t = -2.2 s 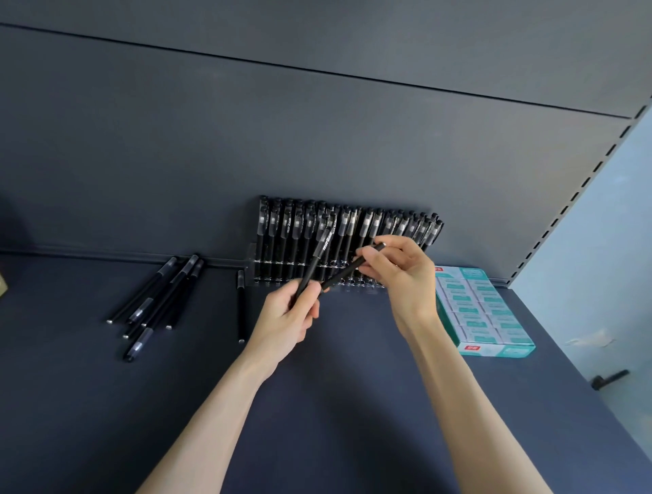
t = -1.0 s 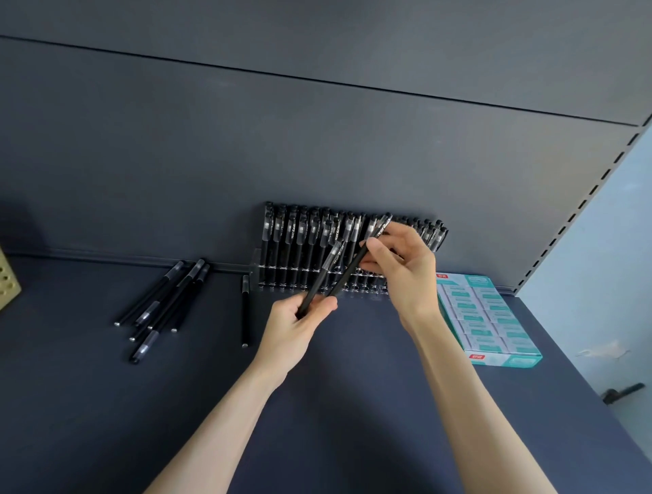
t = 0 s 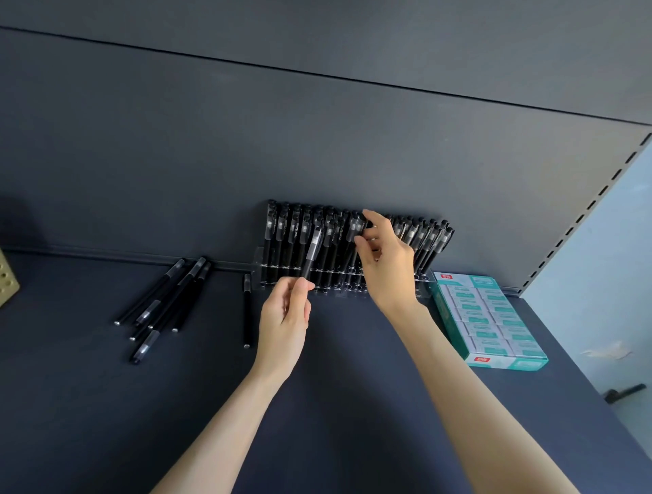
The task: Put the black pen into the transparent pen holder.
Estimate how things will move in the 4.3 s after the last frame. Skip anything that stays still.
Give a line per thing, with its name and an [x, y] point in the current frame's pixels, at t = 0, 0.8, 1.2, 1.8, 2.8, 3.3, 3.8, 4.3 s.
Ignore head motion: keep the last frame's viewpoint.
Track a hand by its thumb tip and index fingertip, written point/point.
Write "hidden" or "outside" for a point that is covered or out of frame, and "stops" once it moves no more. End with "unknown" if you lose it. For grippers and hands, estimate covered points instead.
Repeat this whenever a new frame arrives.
black gel pen: [307, 268] [336, 278] [344, 277] [373, 237] [369, 258] hidden hidden hidden
black gel pen: [248, 311] [248, 311] [248, 311] [248, 311] [248, 311] [248, 311] [216, 297] [212, 293]
black gel pen: [151, 291] [151, 291] [151, 291] [151, 291] [151, 291] [148, 287] [145, 283] [123, 286]
left hand: [301, 277]/[313, 292] [332, 293]/[338, 300] [329, 299]/[338, 295] [294, 266]/[248, 248] [276, 272]/[245, 255] [179, 300]/[149, 284] [172, 293]/[160, 283] [163, 279]/[132, 292]
right hand: [362, 237]/[364, 210] [339, 259]/[349, 240] [355, 261]/[361, 232] [383, 223]/[391, 200] [366, 252]/[369, 230] [245, 295]/[245, 290] [214, 293]/[221, 285] [205, 288]/[217, 294]

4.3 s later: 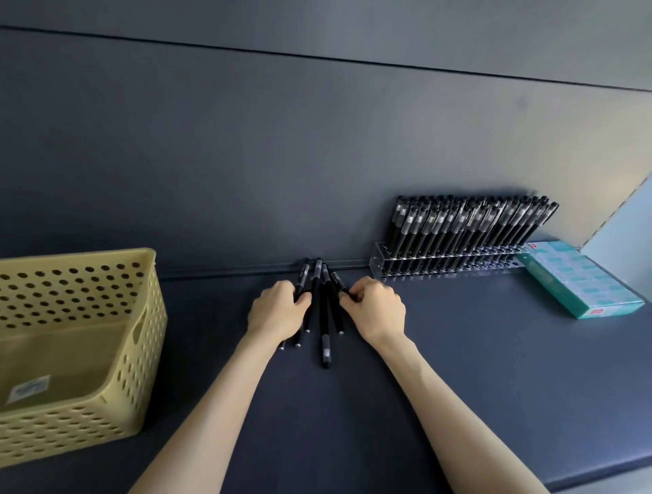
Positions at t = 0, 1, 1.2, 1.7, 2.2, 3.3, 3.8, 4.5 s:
black gel pen: [344, 292] [549, 281] [558, 259] [522, 221] [501, 234] hidden hidden hidden
black gel pen: hidden [521, 275] [541, 271] [507, 273] [508, 272] [542, 287] [559, 266] [550, 219]
black gel pen: [296, 298] [507, 300] [525, 296] [495, 291] [494, 291] [489, 288] [506, 296] [492, 291]
left hand: [306, 286]/[289, 303] [504, 274]/[500, 282] [518, 268]/[519, 279] [490, 268]/[494, 275] [490, 268]/[496, 272] [501, 273]/[503, 279] [525, 282]/[519, 288] [491, 272]/[499, 281]
right hand: [343, 288]/[351, 292] [549, 255]/[561, 259] [567, 235]/[583, 213] [527, 206]/[533, 183] [507, 217]/[507, 201] [524, 288]/[530, 284] [534, 253]/[545, 233] [536, 208]/[552, 185]

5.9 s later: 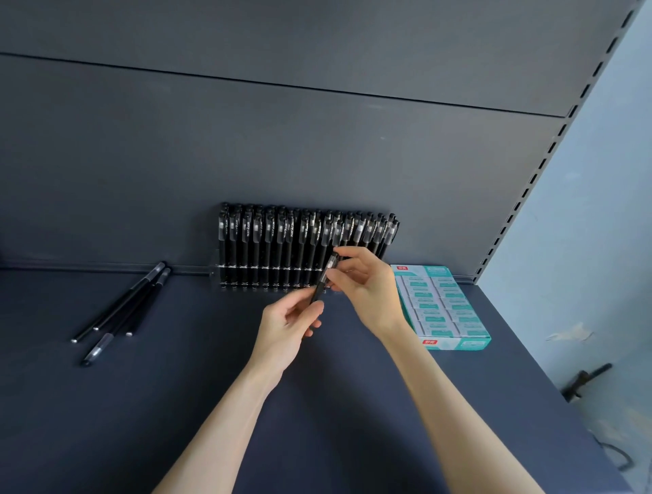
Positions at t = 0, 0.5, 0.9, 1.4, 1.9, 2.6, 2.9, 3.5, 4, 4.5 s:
black gel pen: [320, 288] [360, 229] [353, 237] [344, 249] [348, 259] hidden hidden hidden hidden hidden
black gel pen: [149, 301] [149, 301] [149, 301] [149, 301] [149, 301] [149, 301] [150, 301] [159, 297] [221, 298] [259, 315]
black gel pen: [115, 329] [115, 329] [115, 329] [115, 329] [115, 329] hidden hidden hidden [146, 333] [182, 330]
black gel pen: [110, 309] [110, 309] [110, 309] [110, 309] [110, 309] hidden hidden hidden [142, 308] [174, 314]
black gel pen: [129, 295] [129, 295] [129, 295] [129, 295] [129, 295] [129, 295] [125, 287] [135, 289] [170, 299] [179, 322]
left hand: [319, 302]/[323, 286] [268, 271]/[212, 258] [257, 266]/[203, 257] [253, 262]/[205, 256] [242, 275]/[203, 265] [128, 311]/[111, 296] [113, 310]/[112, 292] [124, 303]/[110, 289] [156, 307]/[141, 313] [198, 319]/[168, 324]
right hand: [328, 269]/[332, 251] [375, 209]/[377, 193] [363, 216]/[364, 200] [348, 237]/[347, 222] [353, 241]/[355, 227] [159, 300]/[165, 297] [140, 300]/[163, 288] [156, 295]/[166, 302] [231, 310]/[227, 308] [271, 325]/[264, 317]

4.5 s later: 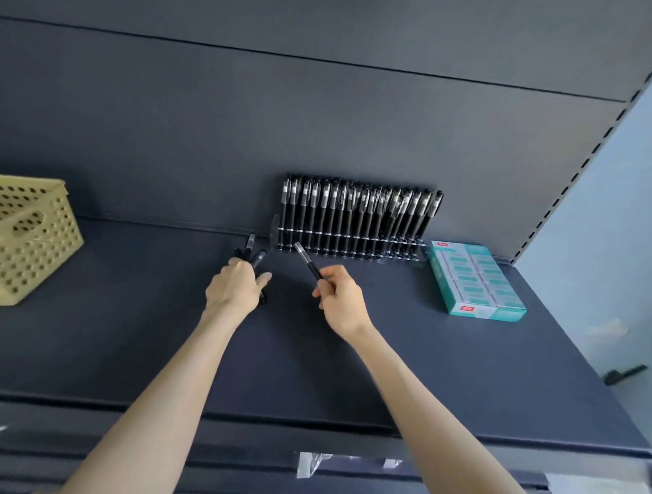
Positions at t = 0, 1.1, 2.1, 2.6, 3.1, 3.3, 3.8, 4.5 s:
black gel pen: [315, 271] [432, 234] [413, 205] [405, 223] hidden hidden hidden hidden
black gel pen: [252, 277] [427, 229] [386, 222] [391, 223] [434, 228] [413, 243] [430, 235] [442, 200]
black gel pen: [244, 264] [410, 251] [376, 245] [380, 245] [390, 251] [364, 233] [386, 248] [382, 245]
black gel pen: [247, 272] [405, 228] [368, 223] [373, 223] [384, 230] [349, 216] [377, 226] [374, 227]
left hand: [262, 271]/[237, 274] [426, 252]/[419, 263] [384, 236]/[390, 246] [388, 236]/[393, 245] [400, 243]/[403, 255] [382, 232]/[381, 240] [407, 242]/[402, 252] [386, 234]/[395, 248]
right hand: [325, 280]/[319, 273] [440, 219]/[428, 221] [420, 190]/[425, 172] [412, 208]/[415, 195] [439, 211]/[443, 201] [427, 249]/[433, 241] [418, 236]/[427, 228] [443, 192]/[454, 171]

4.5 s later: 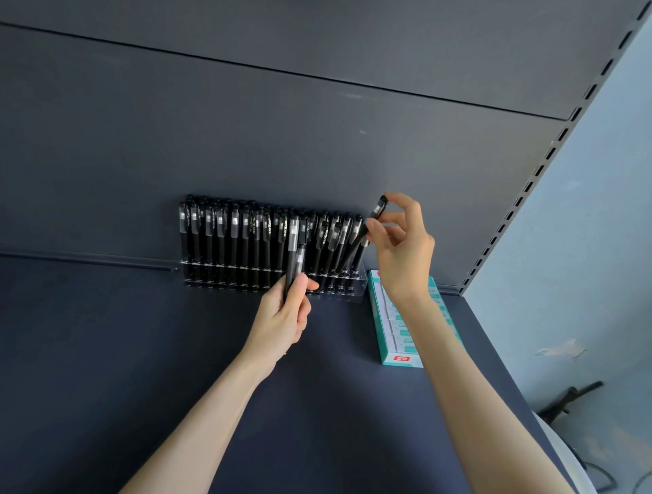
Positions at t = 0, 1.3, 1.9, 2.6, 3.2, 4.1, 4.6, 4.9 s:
black gel pen: [294, 288] [344, 277] [369, 252] [352, 258] hidden hidden hidden hidden
black gel pen: [290, 263] [319, 277] [312, 272] [310, 271] [334, 276] [377, 246] [367, 247] [359, 254]
left hand: [303, 272]/[316, 288] [328, 296]/[334, 306] [313, 281]/[324, 295] [303, 278]/[314, 292] [324, 288]/[334, 296] [238, 264]/[154, 258] [234, 263]/[169, 250] [234, 263]/[168, 250]
right hand: [371, 220]/[381, 197] [353, 260]/[354, 241] [389, 232]/[402, 206] [362, 242]/[361, 224] [342, 256]/[350, 243] [389, 231]/[395, 209] [384, 231]/[389, 208] [369, 244]/[368, 222]

